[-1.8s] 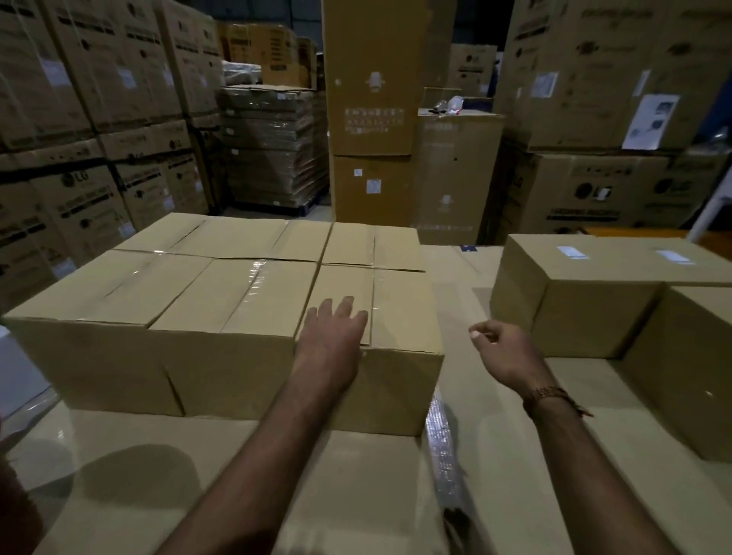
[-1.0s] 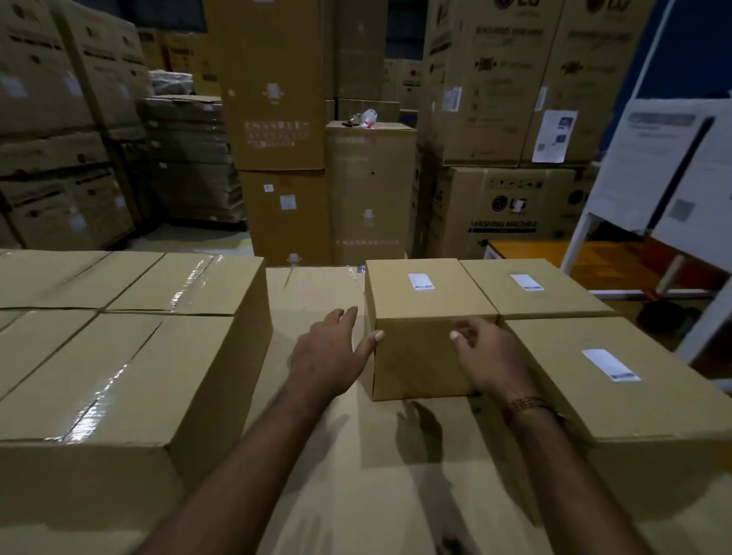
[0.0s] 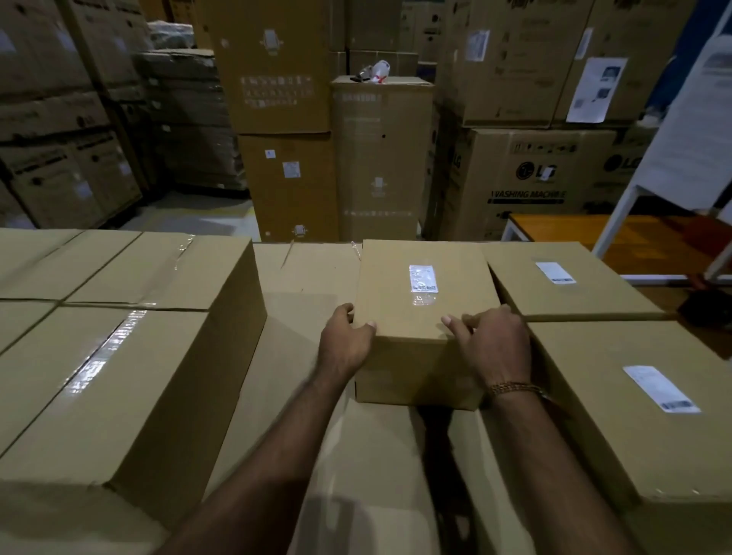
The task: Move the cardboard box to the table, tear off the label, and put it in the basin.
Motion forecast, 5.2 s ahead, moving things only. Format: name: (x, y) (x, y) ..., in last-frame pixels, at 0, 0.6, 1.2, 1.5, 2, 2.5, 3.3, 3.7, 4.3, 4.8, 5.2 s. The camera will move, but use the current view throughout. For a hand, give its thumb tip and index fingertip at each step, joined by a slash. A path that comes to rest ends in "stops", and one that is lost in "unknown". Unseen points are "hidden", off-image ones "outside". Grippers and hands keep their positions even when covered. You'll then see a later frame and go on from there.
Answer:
brown cardboard box: (421, 323) (389, 464) outside outside outside outside outside stops
white barcode label: (423, 279) (423, 279) (423, 279) (423, 279) (423, 279) (423, 279) (423, 279) (423, 279) (423, 279) outside outside
left hand: (369, 323)/(348, 305) (299, 422)/(297, 415) outside/(143, 549) outside outside outside outside outside outside outside outside
right hand: (445, 316)/(464, 326) (433, 445)/(483, 424) outside outside outside outside outside outside outside outside outside

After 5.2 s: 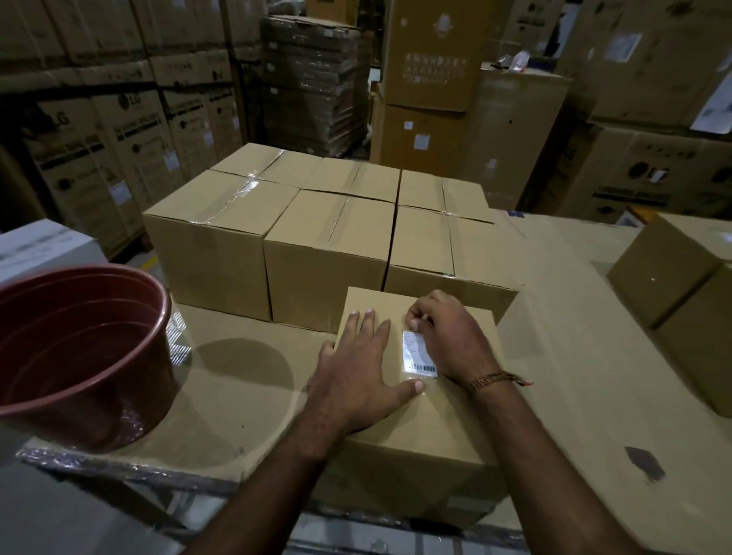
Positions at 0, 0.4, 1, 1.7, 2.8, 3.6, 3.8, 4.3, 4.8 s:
right hand: (416, 320)/(414, 329) (419, 316)/(412, 325) (418, 323)/(410, 324) (425, 317)/(420, 323) (424, 370)/(430, 349) (427, 367)/(419, 352) (429, 367)/(418, 349) (425, 380)/(419, 360) (423, 376)/(420, 358)

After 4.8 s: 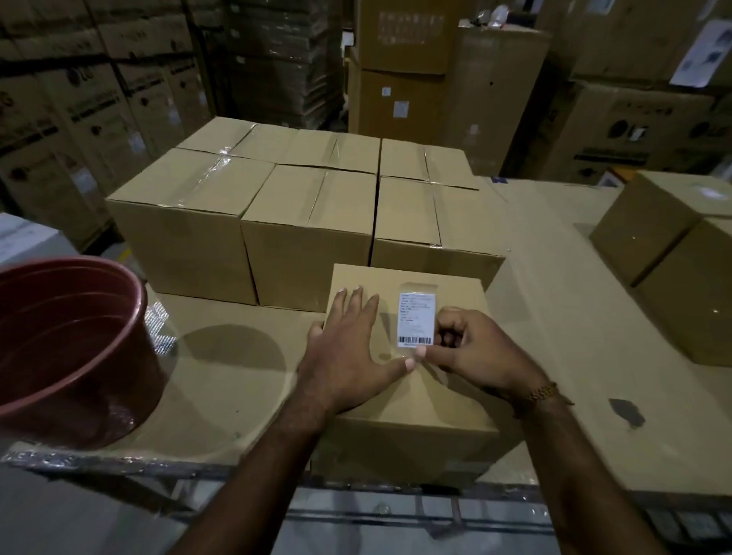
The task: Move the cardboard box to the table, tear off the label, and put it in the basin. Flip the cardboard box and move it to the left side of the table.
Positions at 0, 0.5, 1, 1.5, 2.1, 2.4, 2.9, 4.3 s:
white barcode label: (416, 319) (417, 317) (419, 316) (426, 304) (258, 272) (75, 273) outside outside
left hand: (418, 353)/(375, 285) (416, 357)/(384, 292) (417, 356)/(388, 293) (424, 367)/(390, 297) (189, 300)/(128, 213) outside outside outside
right hand: (415, 348)/(411, 330) (423, 346)/(423, 336) (422, 342)/(427, 337) (431, 334)/(426, 329) (293, 281)/(282, 291) (126, 287)/(134, 305) (42, 330)/(48, 332) (69, 294)/(79, 295)

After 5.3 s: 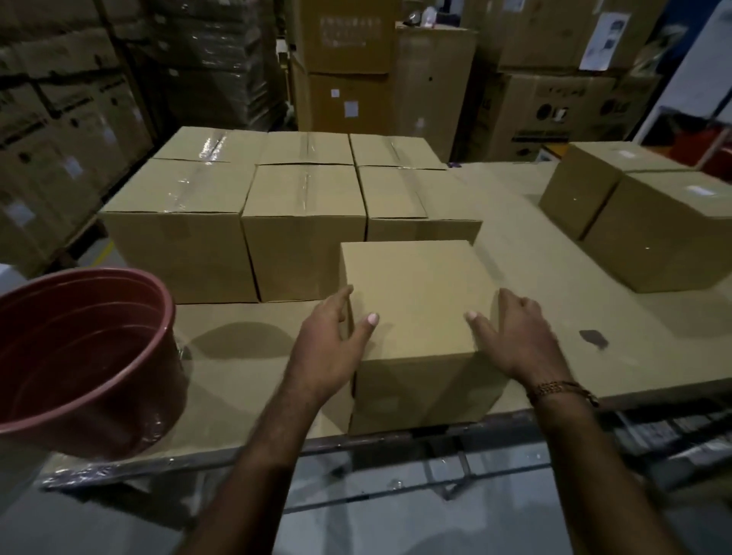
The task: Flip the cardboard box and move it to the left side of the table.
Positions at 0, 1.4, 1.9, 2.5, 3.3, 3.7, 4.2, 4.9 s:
brown cardboard box: (421, 330) (541, 325) (566, 329) (566, 276) (504, 214) (481, 199) (469, 192) (471, 182)
left hand: (374, 311)/(351, 278) (566, 313)/(522, 277) (558, 301)/(516, 290) (553, 246)/(529, 238) (454, 175)/(440, 162) (446, 169)/(439, 154) (454, 171)/(442, 161) (455, 170)/(443, 172)
right hand: (472, 310)/(501, 293) (643, 280)/(628, 270) (685, 312)/(661, 283) (654, 255)/(633, 231) (559, 191)/(550, 170) (535, 178)/(530, 160) (517, 166)/(512, 150) (516, 163)/(510, 147)

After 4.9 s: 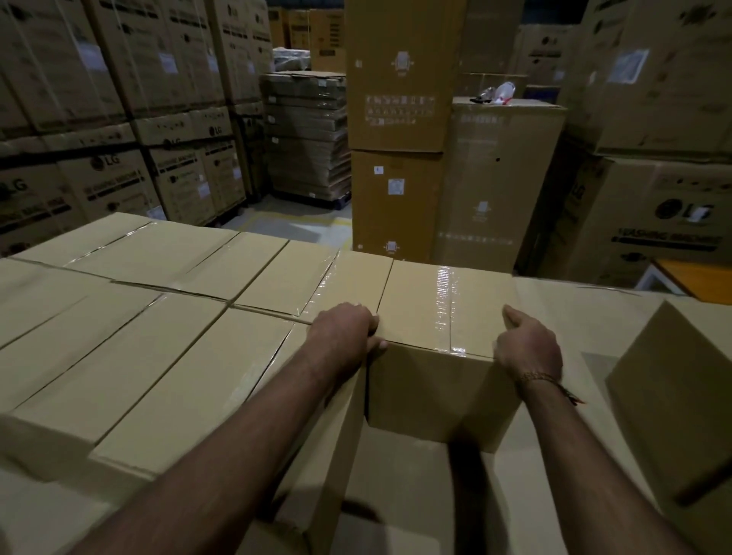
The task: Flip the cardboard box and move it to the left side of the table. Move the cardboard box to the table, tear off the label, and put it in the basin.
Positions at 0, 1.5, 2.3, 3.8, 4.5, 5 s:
brown cardboard box: (441, 347) (452, 358) stops
left hand: (383, 339)/(365, 335) (578, 461)/(533, 383) outside outside outside outside
right hand: (519, 340)/(516, 304) (712, 523)/(674, 490) outside outside outside outside

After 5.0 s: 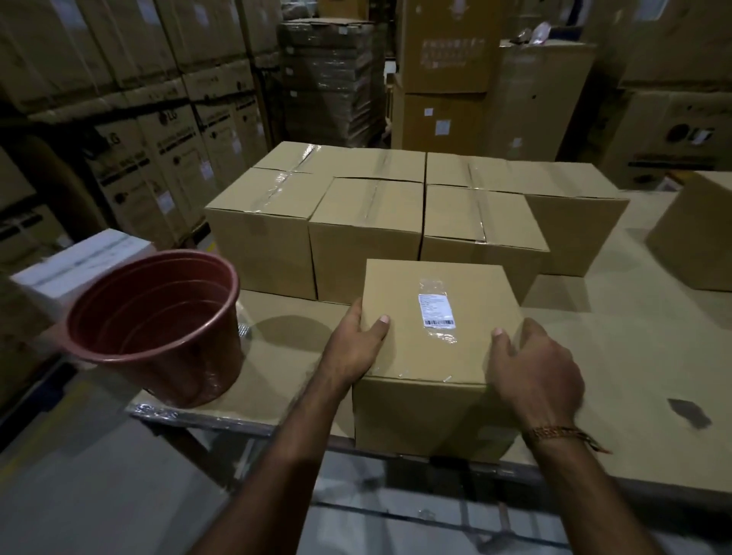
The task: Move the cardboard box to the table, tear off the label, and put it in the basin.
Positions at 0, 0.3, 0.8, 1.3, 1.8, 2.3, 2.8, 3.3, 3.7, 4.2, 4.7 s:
white barcode label: (436, 310) (436, 310) (436, 310) (436, 310) (433, 328) (431, 325) (432, 323) (433, 318) stops
left hand: (384, 314)/(378, 298) (383, 314)/(374, 296) (439, 318)/(398, 274) stops
right hand: (505, 328)/(521, 340) (503, 323)/(521, 335) (431, 286)/(437, 289) (447, 280)/(442, 284) (449, 279)/(445, 284) (450, 277)/(446, 281) (452, 276)/(448, 281) (446, 270)/(446, 267) (444, 300)/(448, 281) (441, 320)/(445, 271) (441, 329)/(452, 324)

